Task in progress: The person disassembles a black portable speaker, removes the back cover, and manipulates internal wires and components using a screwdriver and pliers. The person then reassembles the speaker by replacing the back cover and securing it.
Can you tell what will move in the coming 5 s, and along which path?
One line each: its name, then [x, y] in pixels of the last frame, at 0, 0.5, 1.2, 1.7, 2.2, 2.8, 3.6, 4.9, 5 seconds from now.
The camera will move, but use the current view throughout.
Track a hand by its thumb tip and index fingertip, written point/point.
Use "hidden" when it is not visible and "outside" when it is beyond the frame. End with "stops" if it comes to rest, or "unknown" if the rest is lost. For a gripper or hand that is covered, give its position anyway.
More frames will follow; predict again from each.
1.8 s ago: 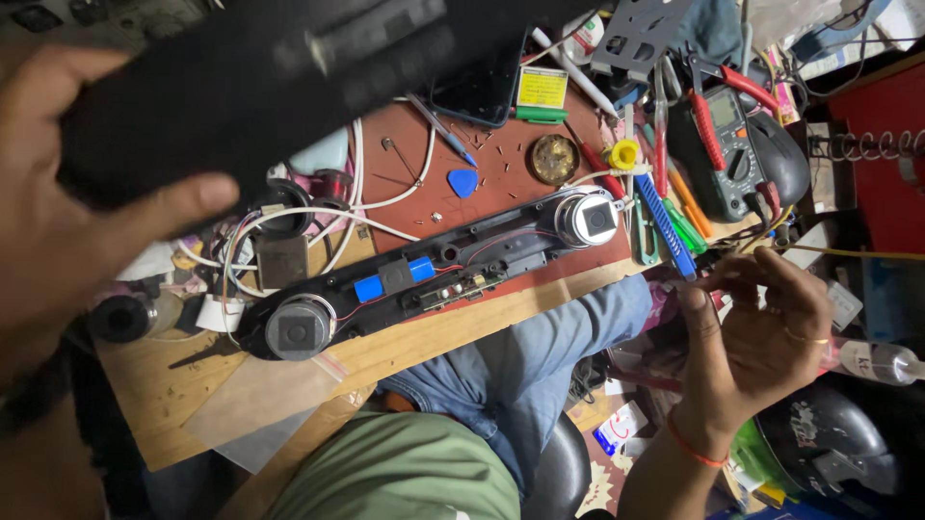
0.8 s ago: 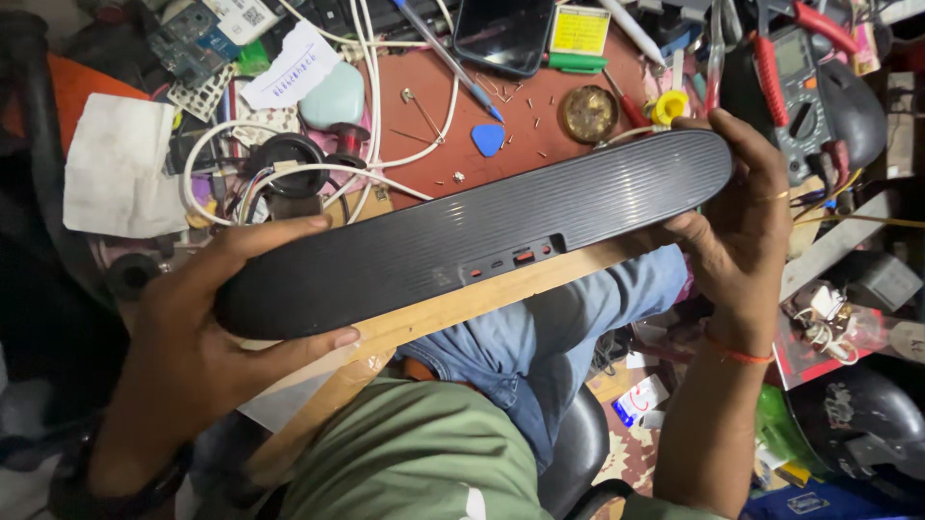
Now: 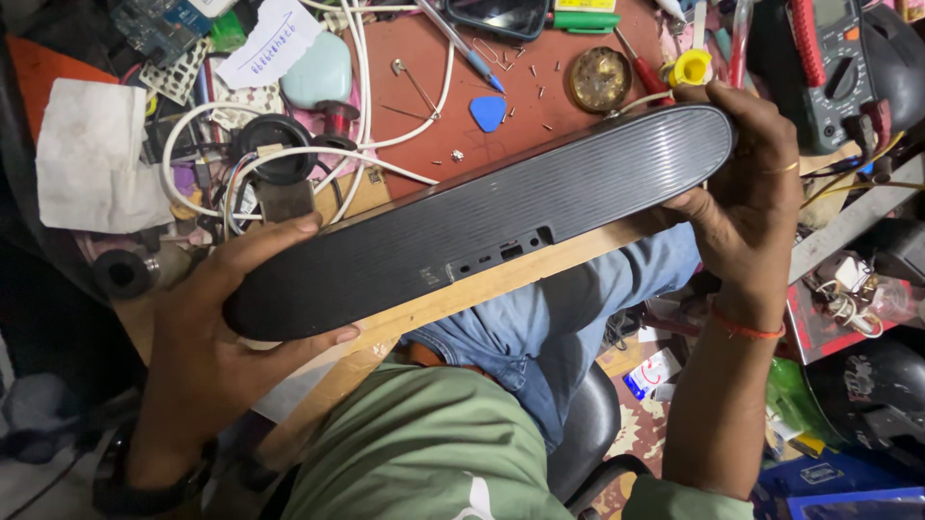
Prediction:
black ribbed speaker back cover: [481, 222] [484, 225] [467, 229] [479, 232] [489, 235] [491, 240] [488, 248] [508, 222] [513, 214]
left hand: [350, 333]/[304, 227] [354, 330]/[306, 226] [338, 331]/[289, 230] [339, 336]/[298, 239] [342, 337]/[310, 239] [347, 343]/[318, 242] [349, 368]/[309, 259] [342, 340]/[321, 229] [346, 332]/[320, 225]
right hand: [660, 201]/[725, 101] [658, 205]/[722, 104] [647, 211]/[705, 110] [659, 212]/[724, 116] [670, 207]/[731, 119] [672, 213]/[725, 128] [677, 219]/[729, 139] [663, 201]/[721, 114] [664, 199]/[720, 108]

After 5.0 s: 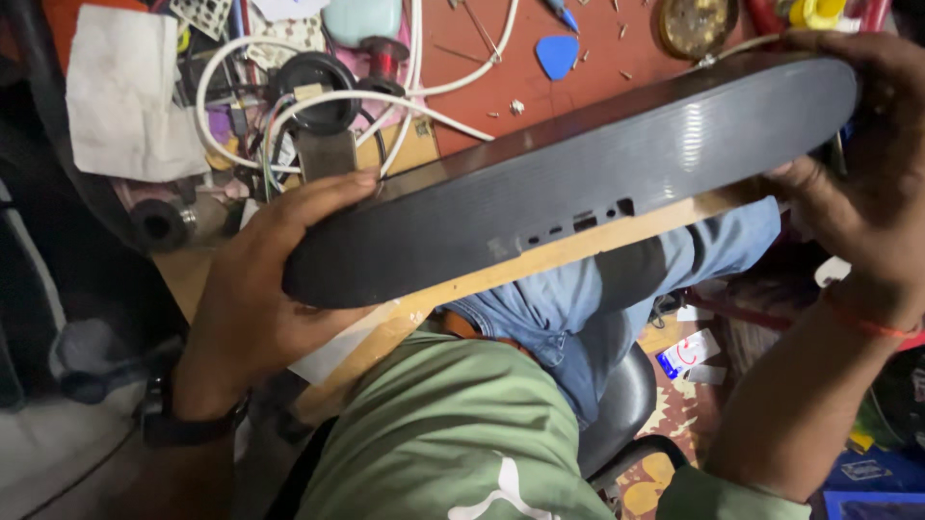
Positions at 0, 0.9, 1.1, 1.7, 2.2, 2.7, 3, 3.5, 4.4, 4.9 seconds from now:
black ribbed speaker back cover: [571, 179] [544, 177] [542, 178] [544, 169] [553, 195] [580, 246] [583, 240] [547, 195] [519, 160] [521, 151]
left hand: [384, 297]/[361, 182] [365, 284]/[335, 187] [366, 286]/[334, 184] [396, 268]/[374, 161] [401, 294]/[396, 184] [423, 359]/[440, 258] [411, 348]/[445, 256] [406, 286]/[397, 178] [472, 216]/[489, 91] [481, 207]/[485, 97]
right hand: [747, 168]/[837, 58] [740, 161]/[805, 60] [728, 159]/[796, 57] [712, 157]/[768, 30] [722, 180]/[781, 64] [764, 226]/[815, 146] [759, 223]/[808, 135] [718, 195]/[769, 70] [592, 206]/[554, 99] [586, 199]/[540, 89]

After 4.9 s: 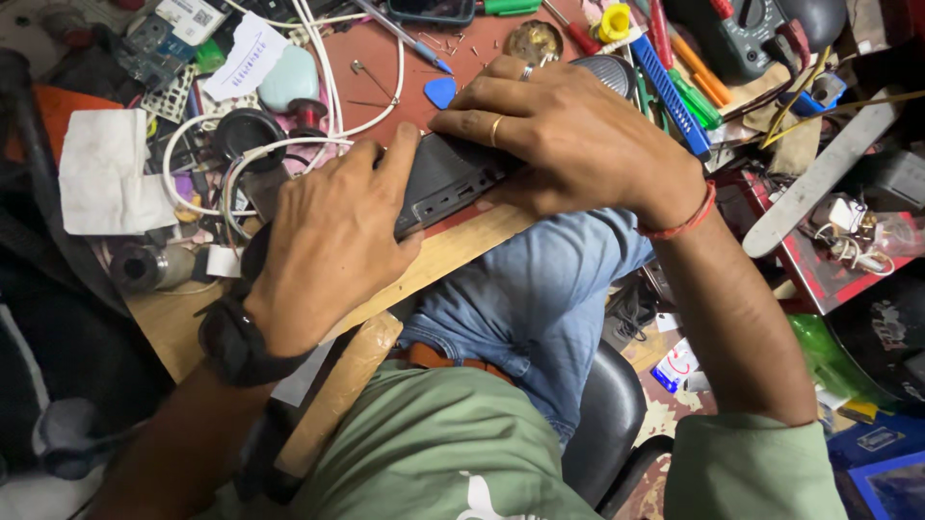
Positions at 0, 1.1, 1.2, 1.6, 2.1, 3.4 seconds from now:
left hand: [422, 229]/[403, 138] [416, 246]/[399, 147] [416, 246]/[399, 147] [415, 245]/[398, 150] [408, 248]/[382, 161] [433, 230]/[400, 146]
right hand: [503, 201]/[438, 119] [499, 237]/[479, 204] [497, 236]/[478, 205] [495, 237]/[478, 205] [492, 239]/[475, 203] [548, 186]/[549, 164]

